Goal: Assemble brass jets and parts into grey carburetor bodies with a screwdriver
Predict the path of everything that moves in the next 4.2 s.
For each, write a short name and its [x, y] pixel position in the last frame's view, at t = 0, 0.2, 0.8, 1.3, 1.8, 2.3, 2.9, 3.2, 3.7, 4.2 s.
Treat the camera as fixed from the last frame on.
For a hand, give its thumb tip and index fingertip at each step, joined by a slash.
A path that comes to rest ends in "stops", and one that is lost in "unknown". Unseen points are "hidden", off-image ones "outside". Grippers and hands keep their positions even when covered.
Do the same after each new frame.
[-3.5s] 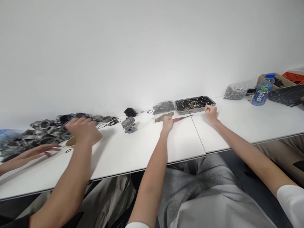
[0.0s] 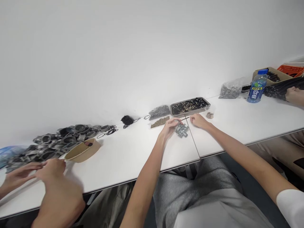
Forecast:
left hand: [179, 123]/[181, 121] [177, 123]/[178, 122] [180, 125]/[181, 121] [179, 123]/[178, 123] [181, 124]/[179, 125] [183, 124]/[181, 123] [183, 125]/[181, 122] [182, 126]/[180, 122] [181, 129]/[181, 122] [179, 129]/[180, 122]

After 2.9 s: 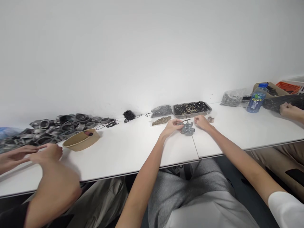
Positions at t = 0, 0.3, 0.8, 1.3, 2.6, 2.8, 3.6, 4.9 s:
left hand: [185, 126]/[182, 123] [184, 126]/[182, 123] [183, 129]/[183, 123] [181, 129]/[182, 123] [173, 123]/[175, 119] [173, 122]/[174, 119] [167, 122]/[165, 124] [166, 122]/[164, 124]

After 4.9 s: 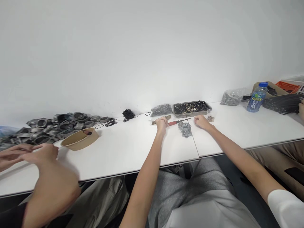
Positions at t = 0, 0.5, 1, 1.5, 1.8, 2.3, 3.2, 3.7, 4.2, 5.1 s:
left hand: [166, 121]/[164, 123] [166, 121]/[164, 123] [166, 122]/[164, 123] [166, 121]/[164, 122] [166, 121]/[164, 122] [166, 122]/[164, 122] [166, 122]/[164, 122] [166, 121]/[164, 122] [166, 121]/[164, 121] [169, 115]/[166, 112]
right hand: [198, 122]/[196, 124] [199, 123]/[196, 124] [199, 123]/[196, 124] [199, 123]/[196, 124] [199, 123]/[196, 125] [199, 123]/[196, 125] [198, 113]/[194, 112] [194, 107]/[191, 105] [191, 108]/[192, 106] [179, 108]/[177, 108]

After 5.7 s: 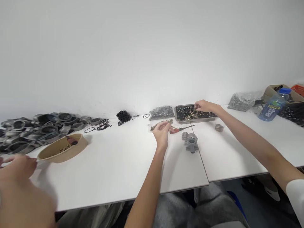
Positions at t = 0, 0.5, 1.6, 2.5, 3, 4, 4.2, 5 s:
brass shaft with black lever: hidden hidden [178, 128] [174, 124] [180, 129] [184, 133] [185, 134] [187, 136]
left hand: [171, 122]/[168, 122] [171, 119]/[168, 121] [176, 123]/[174, 124] [174, 123]/[171, 123] [179, 126]/[176, 126] [185, 129]/[182, 129] [185, 130]/[184, 133] [183, 132]/[183, 131]
right hand: [197, 111]/[194, 111] [208, 113]/[202, 114] [179, 125]/[178, 125] [183, 134]/[180, 136] [188, 127]/[185, 128] stops

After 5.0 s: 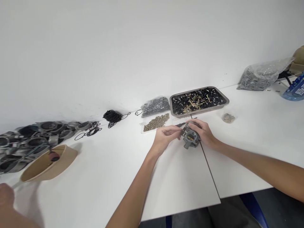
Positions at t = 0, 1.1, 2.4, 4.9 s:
grey carburetor body: [191, 137] [193, 156] stops
red-handled screwdriver: [181, 124] [179, 126] [138, 122] [139, 122]
brass shaft with black lever: [188, 135] [194, 158] stops
left hand: [182, 132]/[182, 131] [177, 131]/[176, 125] [139, 117]/[137, 119] [139, 118]/[138, 119]
right hand: [189, 124]/[187, 124] [183, 146]/[178, 148] [236, 105]/[234, 102] [206, 122]/[202, 124]

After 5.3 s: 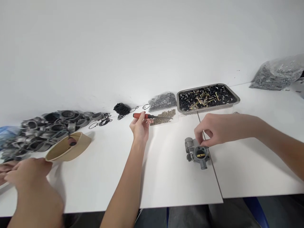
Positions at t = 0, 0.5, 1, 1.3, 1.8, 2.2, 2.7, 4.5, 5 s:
red-handled screwdriver: [147, 116] [147, 116] [147, 116] [147, 116] [148, 116] [148, 117] [147, 117] [166, 103] hidden
round brass valve plate: [200, 148] [202, 153] [211, 158] [202, 153] stops
left hand: [146, 111]/[145, 113] [147, 111]/[146, 114] [146, 111]/[145, 114] [146, 112]/[145, 114] [148, 112]/[147, 114] [148, 112]/[146, 115] [147, 112]/[146, 114] [167, 98]/[163, 91] unknown
right hand: [204, 144]/[205, 148] [201, 150]/[203, 152] [212, 155]/[210, 158] [204, 150]/[204, 152] [201, 151]/[204, 153] [201, 150]/[204, 153] [194, 148]/[194, 144] [189, 127]/[192, 127] [186, 130]/[190, 130]

